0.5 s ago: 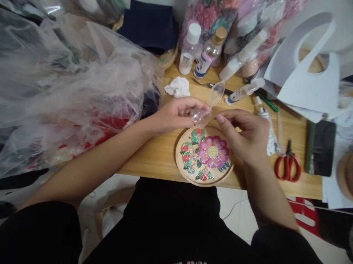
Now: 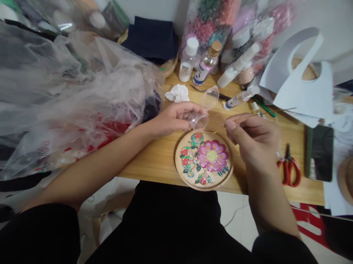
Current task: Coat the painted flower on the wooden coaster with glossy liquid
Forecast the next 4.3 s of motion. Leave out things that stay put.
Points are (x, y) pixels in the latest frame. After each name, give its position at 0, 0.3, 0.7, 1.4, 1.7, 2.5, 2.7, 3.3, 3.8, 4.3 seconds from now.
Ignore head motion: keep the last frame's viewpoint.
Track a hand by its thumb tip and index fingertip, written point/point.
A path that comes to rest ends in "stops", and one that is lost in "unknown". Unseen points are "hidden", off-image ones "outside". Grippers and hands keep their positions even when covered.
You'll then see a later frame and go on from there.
thin gold wire applicator stick: (255, 117) (219, 143) (214, 143) (240, 126) (240, 124) (238, 130) (222, 140) (214, 142) stops
right hand: (223, 124)/(222, 131) (201, 147)/(200, 149) (197, 149)/(196, 151) (223, 127)/(222, 132) (220, 122)/(217, 125) (213, 139)/(214, 145) (202, 147)/(200, 148) (198, 148)/(197, 151) stops

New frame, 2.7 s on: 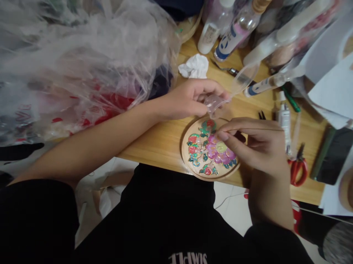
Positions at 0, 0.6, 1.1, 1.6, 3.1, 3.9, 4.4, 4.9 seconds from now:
thin gold wire applicator stick: (245, 130) (234, 132) (233, 132) (234, 130) (251, 125) (236, 129) (237, 129) (286, 108)
left hand: (207, 115)/(227, 104) (208, 117)/(227, 103) (209, 117)/(227, 102) (206, 116)/(227, 102) (215, 114)/(226, 103) (208, 113)/(227, 102) (208, 112)/(226, 102) (211, 116)/(227, 103)
right hand: (217, 136)/(215, 136) (211, 137)/(209, 139) (210, 137)/(209, 141) (211, 136)/(209, 138) (222, 132)/(220, 137) (212, 135)/(210, 136) (214, 134)/(211, 136) (254, 105)/(248, 111)

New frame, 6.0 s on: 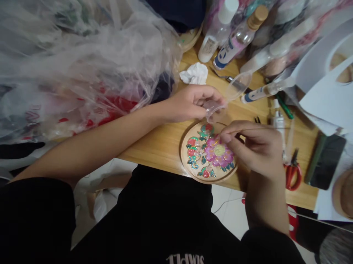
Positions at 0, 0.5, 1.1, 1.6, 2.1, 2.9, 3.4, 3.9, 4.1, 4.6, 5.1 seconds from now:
thin gold wire applicator stick: (244, 131) (234, 134) (231, 134) (271, 122) (253, 119) (258, 114) (255, 113) (263, 113) (284, 115) (251, 116) (261, 113)
left hand: (212, 118)/(222, 109) (207, 118)/(224, 108) (207, 115)/(223, 109) (210, 119)/(223, 109) (210, 124)/(223, 113) (222, 123)/(220, 110) (220, 123)/(220, 110) (217, 122)/(221, 110) (215, 124)/(224, 110) (212, 127)/(226, 110) (211, 125)/(224, 108)
right hand: (220, 136)/(220, 141) (210, 140)/(209, 142) (208, 140)/(206, 143) (245, 122)/(243, 128) (235, 116)/(229, 118) (234, 119)/(236, 132) (231, 118)/(235, 129) (243, 116)/(244, 128) (257, 112)/(251, 116) (237, 113)/(232, 122) (242, 118)/(242, 128)

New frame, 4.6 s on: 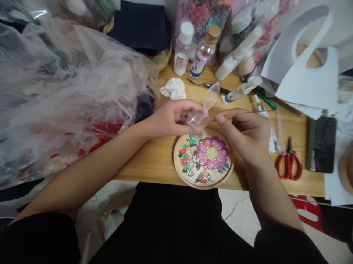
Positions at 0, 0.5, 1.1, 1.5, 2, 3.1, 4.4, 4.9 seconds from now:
thin gold wire applicator stick: (229, 118) (238, 113) (232, 115) (232, 116) (231, 116) (227, 121) (217, 128) (221, 122)
left hand: (196, 134)/(206, 116) (195, 132)/(204, 114) (194, 131)/(204, 114) (195, 132)/(204, 113) (196, 132)/(205, 114) (195, 133)/(206, 117) (196, 126)/(202, 116) (205, 122)/(202, 114)
right hand: (216, 118)/(214, 126) (223, 120)/(224, 129) (215, 122)/(220, 131) (214, 122)/(221, 132) (216, 122)/(219, 131) (213, 118)/(211, 126) (205, 135)/(211, 145) (202, 130)/(208, 136)

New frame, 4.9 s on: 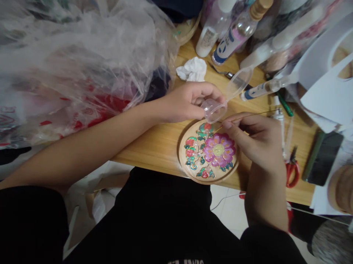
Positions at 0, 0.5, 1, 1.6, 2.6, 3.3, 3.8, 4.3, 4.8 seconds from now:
thin gold wire applicator stick: (243, 118) (242, 118) (275, 112) (258, 118) (239, 127) (234, 128) (236, 128) (268, 116) (257, 115)
left hand: (225, 114)/(222, 105) (217, 121)/(222, 108) (212, 118)/(222, 109) (207, 126)/(227, 110) (210, 124)/(221, 107) (212, 124)/(219, 109) (212, 122)/(220, 108) (209, 125)/(224, 111) (208, 126)/(224, 109)
right hand: (219, 123)/(221, 131) (217, 125)/(219, 130) (241, 117)/(240, 123) (239, 113)/(231, 118) (215, 131)/(216, 139) (212, 133)/(210, 136) (213, 133)/(212, 138) (243, 113)/(237, 119) (235, 114)/(233, 125)

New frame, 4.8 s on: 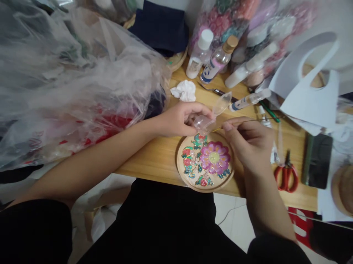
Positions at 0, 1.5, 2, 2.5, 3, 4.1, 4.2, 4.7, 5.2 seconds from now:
thin gold wire applicator stick: (240, 125) (255, 125) (239, 127) (230, 137) (223, 140) (263, 126) (252, 130) (239, 127) (236, 132)
right hand: (223, 125)/(223, 134) (232, 124)/(229, 130) (219, 127)/(217, 131) (209, 143)/(209, 147) (204, 144)/(202, 147) (235, 125)/(232, 130) (230, 126)/(227, 130) (220, 126)/(217, 132) (219, 136)/(219, 144)

